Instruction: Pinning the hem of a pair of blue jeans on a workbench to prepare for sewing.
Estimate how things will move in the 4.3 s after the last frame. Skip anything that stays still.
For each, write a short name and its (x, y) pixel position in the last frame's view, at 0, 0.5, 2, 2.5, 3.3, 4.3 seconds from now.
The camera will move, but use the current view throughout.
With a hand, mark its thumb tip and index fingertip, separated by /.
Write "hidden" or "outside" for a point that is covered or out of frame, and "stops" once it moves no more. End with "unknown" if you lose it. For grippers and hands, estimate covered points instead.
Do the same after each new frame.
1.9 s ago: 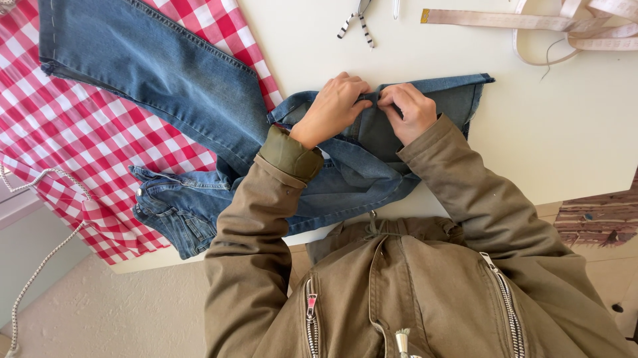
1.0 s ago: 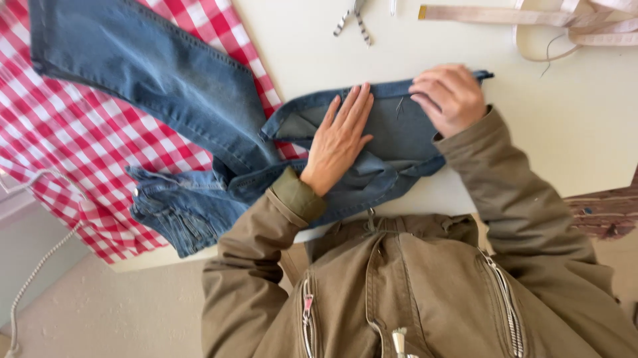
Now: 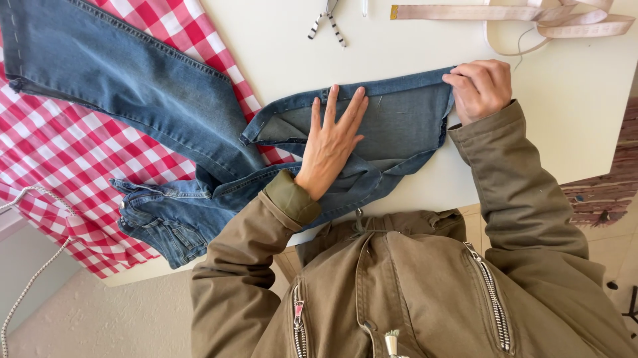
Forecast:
pale pink measuring tape: (533, 15) (533, 15) (560, 15) (477, 1) outside (433, 12)
left hand: (363, 140)/(365, 98) (371, 125)/(372, 85) (371, 130)/(372, 88) (367, 160)/(370, 128) (333, 138)/(334, 111) (325, 137)/(331, 108)
right hand: (458, 76)/(448, 78) (459, 82)/(449, 83) (454, 30)/(467, 15) (445, 15)/(439, 8) (352, 52)/(342, 53) (329, 63)/(328, 56)

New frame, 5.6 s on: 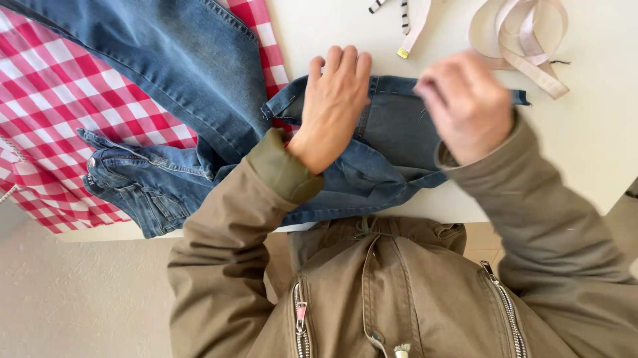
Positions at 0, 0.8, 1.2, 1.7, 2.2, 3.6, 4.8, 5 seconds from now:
blue jeans: (244, 134) (242, 132) (250, 143) (250, 141) (254, 143) (255, 139) (240, 126) (240, 126)
metal sewing pin: hidden (402, 100) (405, 95) (398, 101) (392, 118) hidden hidden hidden
left hand: (362, 98)/(357, 58) (371, 102)/(371, 87) (378, 105)/(390, 69) (369, 99)/(380, 84) (368, 102)/(383, 85) (386, 86)/(378, 80) (380, 90)/(382, 76) (381, 92)/(386, 76)
right hand: (421, 78)/(430, 70) (407, 104)/(413, 96) (411, 99)/(419, 94) (407, 105)/(409, 102) (403, 118)/(405, 118) (403, 89)/(406, 84) stops

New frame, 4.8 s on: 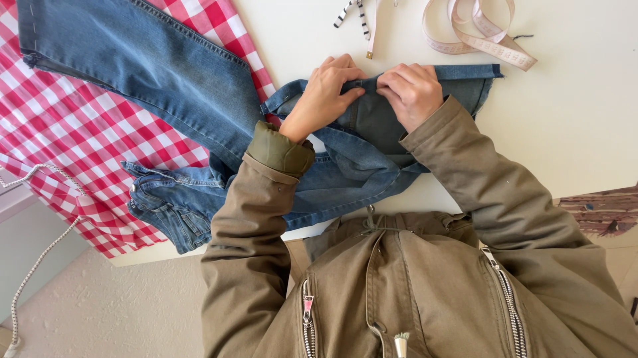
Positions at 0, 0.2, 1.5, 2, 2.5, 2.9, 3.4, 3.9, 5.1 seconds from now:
blue jeans: (239, 139) (239, 139) (253, 149) (256, 153) (255, 153) (256, 153) (255, 153) (250, 152) (245, 140)
metal sewing pin: hidden hidden (404, 95) (405, 96) (405, 96) (400, 132) (401, 94) (403, 90) (395, 90)
left hand: (361, 91)/(361, 79) (361, 93)/(363, 78) (373, 136)/(376, 82) (383, 132)/(393, 85) (380, 130)/(395, 85) (383, 141)/(389, 130) (386, 133)/(385, 103) (367, 92)/(366, 69) (386, 90)/(378, 83)
right hand: (381, 88)/(383, 85) (382, 91)/(384, 86) (430, 86)/(420, 80) (415, 97)/(409, 92) (412, 91)/(415, 88) (407, 133)/(406, 130) (412, 92)/(413, 88) stops

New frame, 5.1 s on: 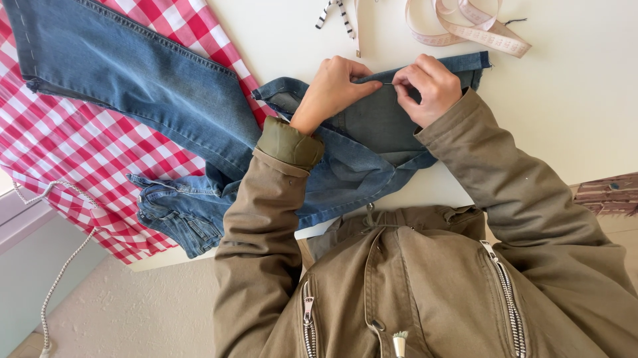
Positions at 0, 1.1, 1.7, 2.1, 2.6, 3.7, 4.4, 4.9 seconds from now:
blue jeans: (241, 147) (241, 147) (242, 146) (242, 147) (242, 146) (243, 148) (237, 144) (277, 163)
left hand: (378, 84)/(371, 77) (375, 89)/(368, 79) (380, 92)/(379, 77) (381, 92)/(379, 78) (381, 92)/(376, 78) (381, 92)/(375, 77) (371, 90)/(362, 77) (293, 101)/(279, 82)

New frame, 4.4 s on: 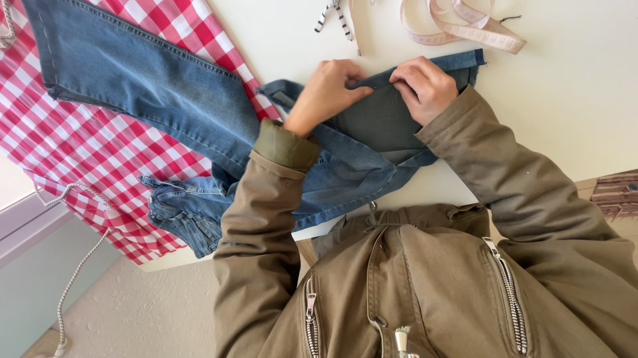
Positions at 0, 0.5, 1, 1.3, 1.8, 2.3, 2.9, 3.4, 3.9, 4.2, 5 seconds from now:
blue jeans: (241, 147) (280, 166) (255, 165) (257, 164) (256, 165) (261, 165) (271, 165) (268, 173) (261, 171) (257, 169) (256, 163)
left hand: (370, 92)/(361, 79) (294, 104)/(280, 86) (385, 138)/(381, 83) (395, 121)/(384, 86) (404, 122)/(406, 75) (401, 121)/(406, 75) (392, 125)/(410, 76) (395, 128)/(408, 74) (387, 115)/(399, 74) (386, 122)/(396, 74) (383, 126)/(398, 75)
right hand: (397, 83)/(396, 78) (406, 79)/(405, 74) (441, 82)/(432, 74) (439, 83)/(431, 76) (453, 83)/(444, 77) (476, 80)/(461, 73) (408, 120)/(415, 109) (438, 84)/(441, 83) outside (413, 108)/(405, 101) (446, 119)/(436, 108)

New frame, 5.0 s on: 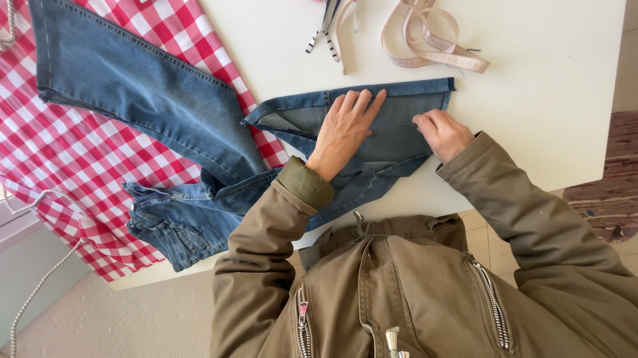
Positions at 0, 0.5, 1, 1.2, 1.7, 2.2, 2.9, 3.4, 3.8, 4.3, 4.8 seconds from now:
blue jeans: (245, 167) (243, 164) (245, 157) (246, 160) (242, 159) (244, 159) (244, 159) (245, 157) (245, 159) (226, 149) (253, 163)
metal sewing pin: hidden hidden hidden hidden hidden hidden hidden hidden hidden (402, 125) (419, 118)
left hand: (368, 134)/(382, 86) (372, 131)/(383, 85) (374, 102)/(374, 77) (385, 110)/(376, 90) (388, 100)/(381, 92) (387, 100)/(381, 92) (385, 101)/(381, 90) (390, 104)/(388, 92) (391, 104)/(389, 91) (337, 99)/(332, 92) (381, 134)/(405, 97)
right hand: (426, 129)/(417, 119) (403, 97)/(402, 92) (410, 98)/(408, 92) (411, 96)/(408, 91) (405, 100)/(407, 96) (407, 100)/(406, 95) (402, 97)/(406, 95) (405, 99)/(407, 96) (406, 99)/(408, 95) (407, 96)/(409, 93) (410, 132)/(403, 122)

